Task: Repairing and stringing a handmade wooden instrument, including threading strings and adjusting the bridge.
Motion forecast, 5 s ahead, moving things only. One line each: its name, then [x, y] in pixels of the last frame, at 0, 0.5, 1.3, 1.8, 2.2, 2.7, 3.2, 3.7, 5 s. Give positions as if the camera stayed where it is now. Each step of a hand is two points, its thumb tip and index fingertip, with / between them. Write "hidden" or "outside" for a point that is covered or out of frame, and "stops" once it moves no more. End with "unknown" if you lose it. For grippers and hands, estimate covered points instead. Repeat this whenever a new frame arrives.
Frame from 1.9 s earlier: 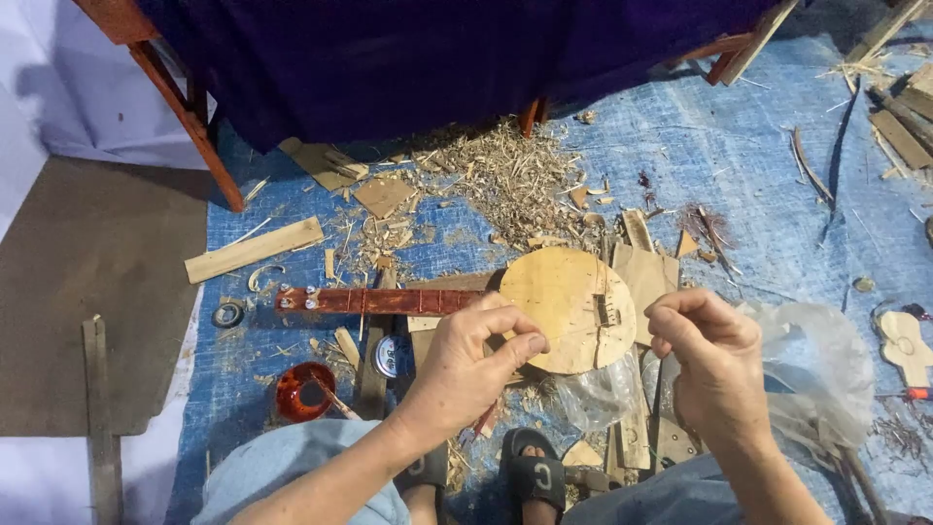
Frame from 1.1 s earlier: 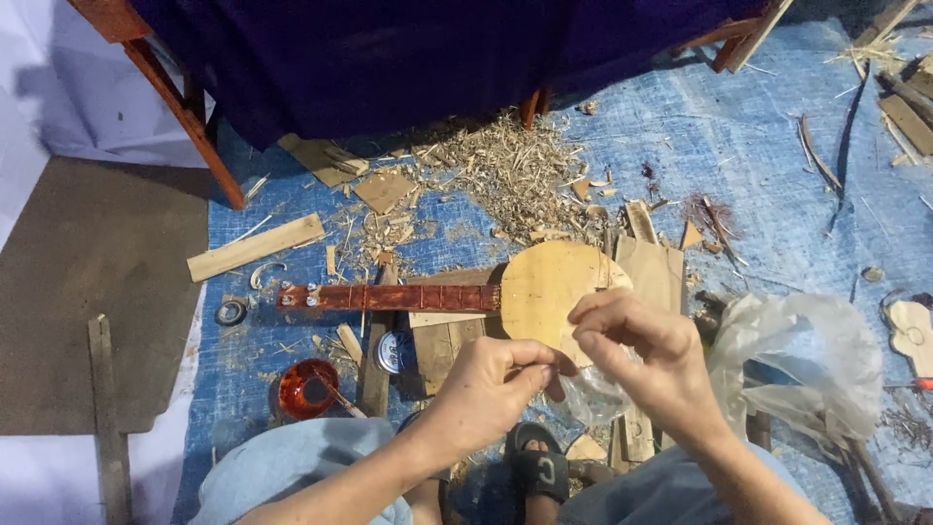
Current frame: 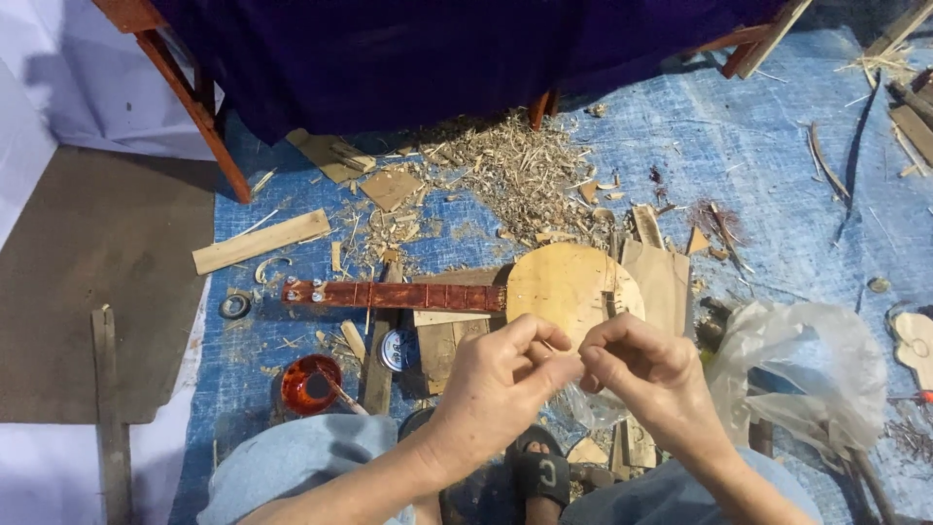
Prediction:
thin instrument string: [577, 354] [576, 361] [567, 372] [563, 367] [564, 361] [564, 339] [568, 337] [578, 316] [569, 332]
left hand: [572, 370]/[570, 355] [562, 371]/[573, 373] [561, 384]/[559, 386] [562, 389]/[554, 393] [538, 360]/[549, 356] [552, 338]/[553, 336] [553, 337]/[557, 346] [561, 315]/[560, 314] [551, 331]/[552, 332]
right hand: [586, 365]/[584, 361] [589, 361]/[584, 363] [576, 366]/[567, 348] [567, 370]/[565, 374] [572, 373]/[567, 372] [574, 359]/[575, 346] [586, 355]/[584, 353] [592, 347]/[589, 338] [584, 352]/[577, 354]

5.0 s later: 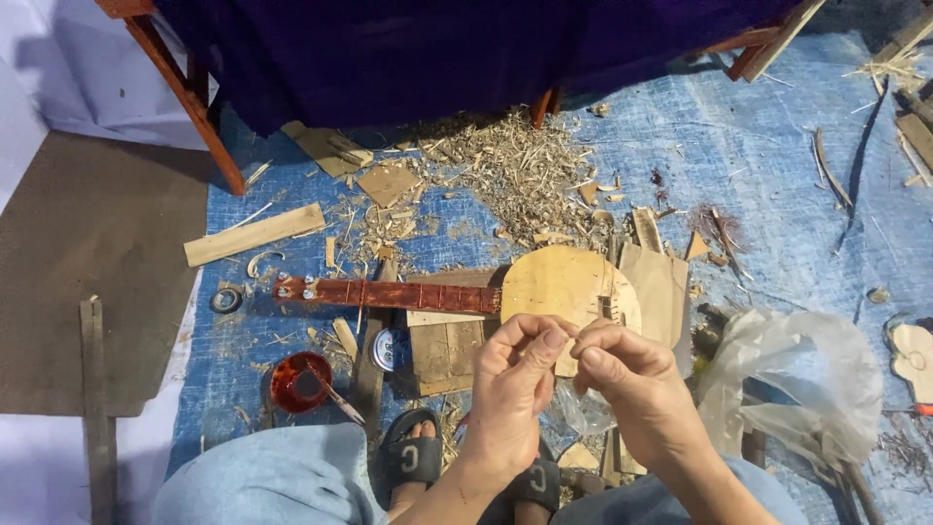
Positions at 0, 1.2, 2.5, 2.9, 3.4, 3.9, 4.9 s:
thin instrument string: [573, 337] [563, 344] [560, 344] [560, 340] [548, 329] [540, 331] [572, 364]
left hand: [555, 336]/[555, 337] [556, 345]/[544, 344] [548, 342]/[537, 342] [530, 333]/[517, 333] [486, 328]/[467, 319] [488, 335]/[472, 322] [565, 365]/[551, 335]
right hand: [588, 358]/[580, 359] [575, 365]/[575, 340] [569, 345]/[573, 349] [566, 363]/[569, 367] [613, 344]/[611, 345] [589, 364]/[587, 364] [577, 384]/[581, 374]

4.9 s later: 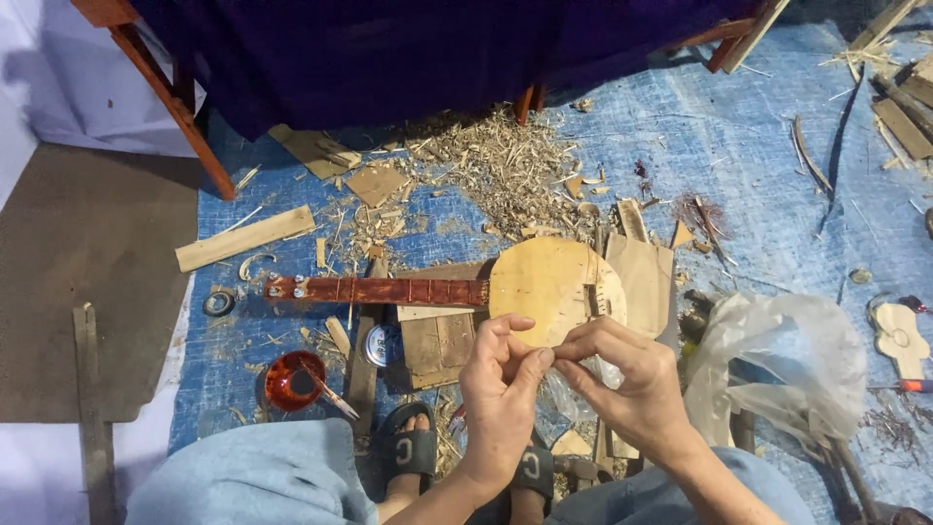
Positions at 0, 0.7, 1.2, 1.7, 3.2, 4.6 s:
left hand: [547, 354]/[532, 325] [550, 352]/[537, 327] [553, 358]/[541, 323] [556, 364]/[549, 315] [556, 388]/[557, 376] [528, 361]/[531, 353]
right hand: [559, 372]/[562, 361] [557, 371]/[560, 357] [566, 367]/[564, 358] [565, 353]/[569, 351] [568, 362]/[580, 362] [544, 372]/[535, 358]

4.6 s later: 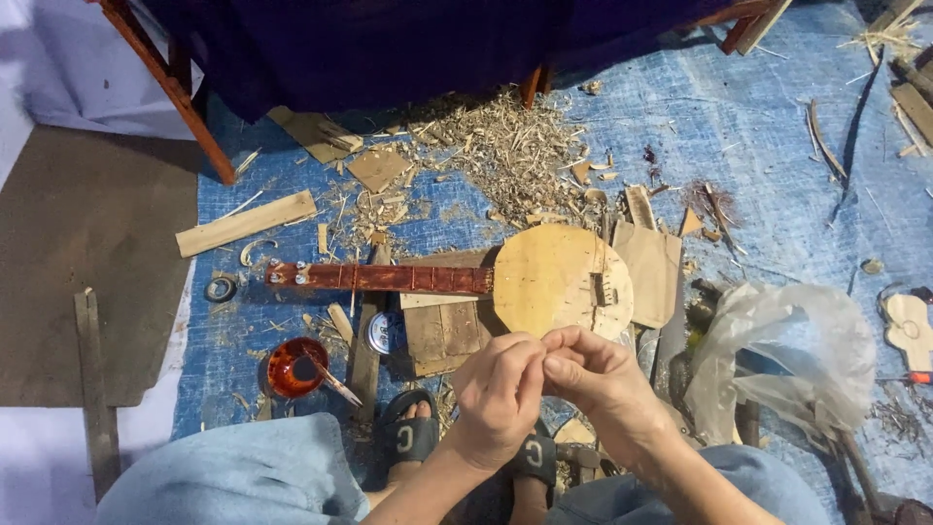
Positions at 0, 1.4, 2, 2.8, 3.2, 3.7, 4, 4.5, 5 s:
left hand: [535, 352]/[539, 344] [532, 364]/[521, 355] [544, 366]/[538, 361] [547, 367]/[542, 361] [537, 365]/[534, 356] [536, 366]/[534, 361] [533, 361]/[527, 354] [537, 369]/[540, 363] [534, 368]/[538, 361]
right hand: [551, 364]/[542, 349] [593, 356]/[554, 374] [561, 375]/[550, 384] [551, 371]/[550, 376] [549, 376]/[542, 357] [544, 380]/[551, 373] [554, 397]/[543, 378] [561, 371]/[557, 357] [562, 371]/[556, 355]

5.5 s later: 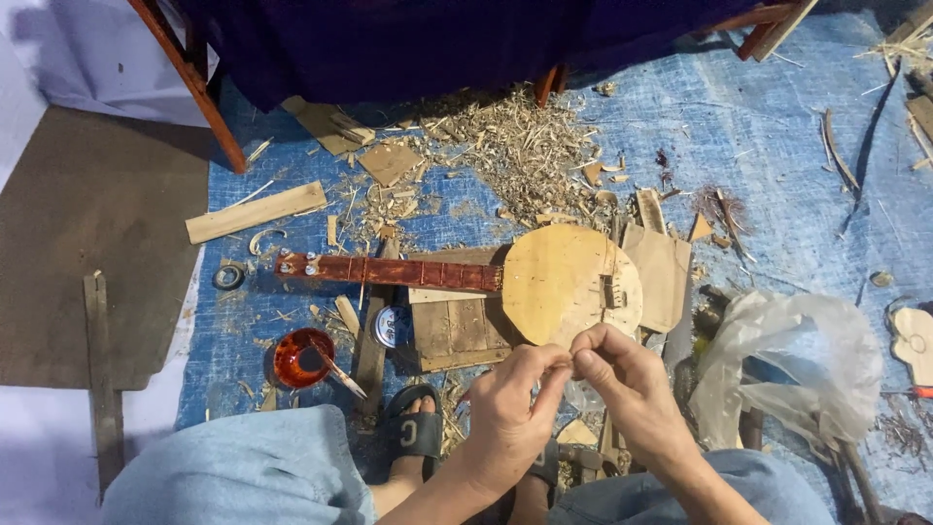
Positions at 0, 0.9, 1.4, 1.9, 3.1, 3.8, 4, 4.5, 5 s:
thin instrument string: [571, 359] [570, 362] [562, 360] [548, 360] [575, 357] [585, 341] [616, 318] [681, 301] [640, 319]
left hand: [565, 371]/[564, 356] [562, 375]/[572, 367] [552, 366]/[556, 361] [517, 344]/[518, 340] [540, 354]/[529, 343] [559, 364]/[559, 359] [599, 325]/[595, 323] [680, 314]/[671, 309] [630, 322]/[628, 325]
right hand: [577, 359]/[570, 360] [575, 366]/[579, 378] [570, 376]/[567, 365] [573, 396]/[587, 403] [617, 355]/[622, 356] [604, 335]/[603, 333] [648, 298]/[642, 302] [688, 291]/[681, 293] [652, 317]/[650, 318]

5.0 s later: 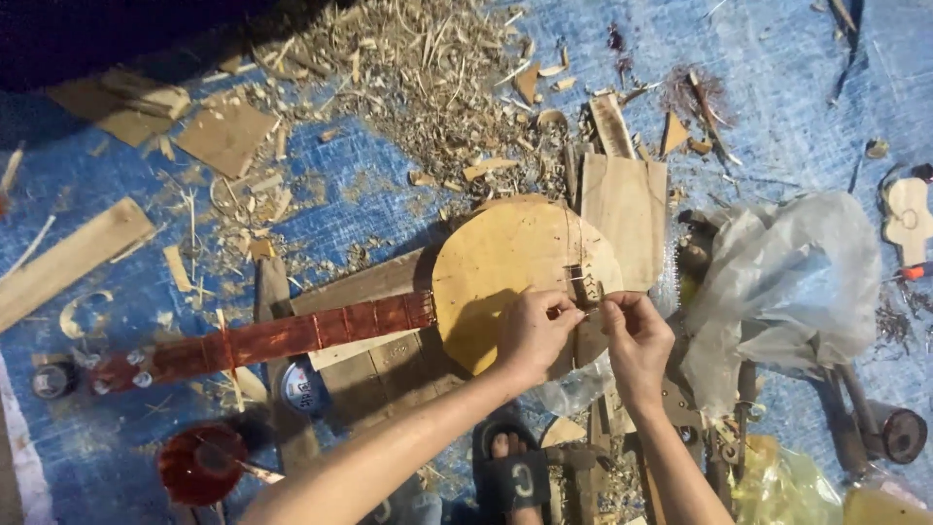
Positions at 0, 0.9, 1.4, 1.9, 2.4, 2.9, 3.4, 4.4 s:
thin instrument string: [590, 308] [569, 281] [553, 294] [538, 304] [535, 306] [532, 306] stops
left hand: [579, 315]/[576, 318] [552, 297]/[543, 299] [518, 313]/[516, 305] [519, 316]/[516, 314] [502, 323]/[505, 316] [500, 325]/[503, 319] [493, 320]/[492, 318] [482, 327]/[492, 322]
right hand: [606, 302]/[604, 302] [587, 279]/[589, 277] [589, 289]/[595, 283] [566, 297]/[562, 291] [569, 301]/[565, 291] [589, 309]/[583, 292] [570, 301]/[567, 298] [569, 300]/[583, 274]

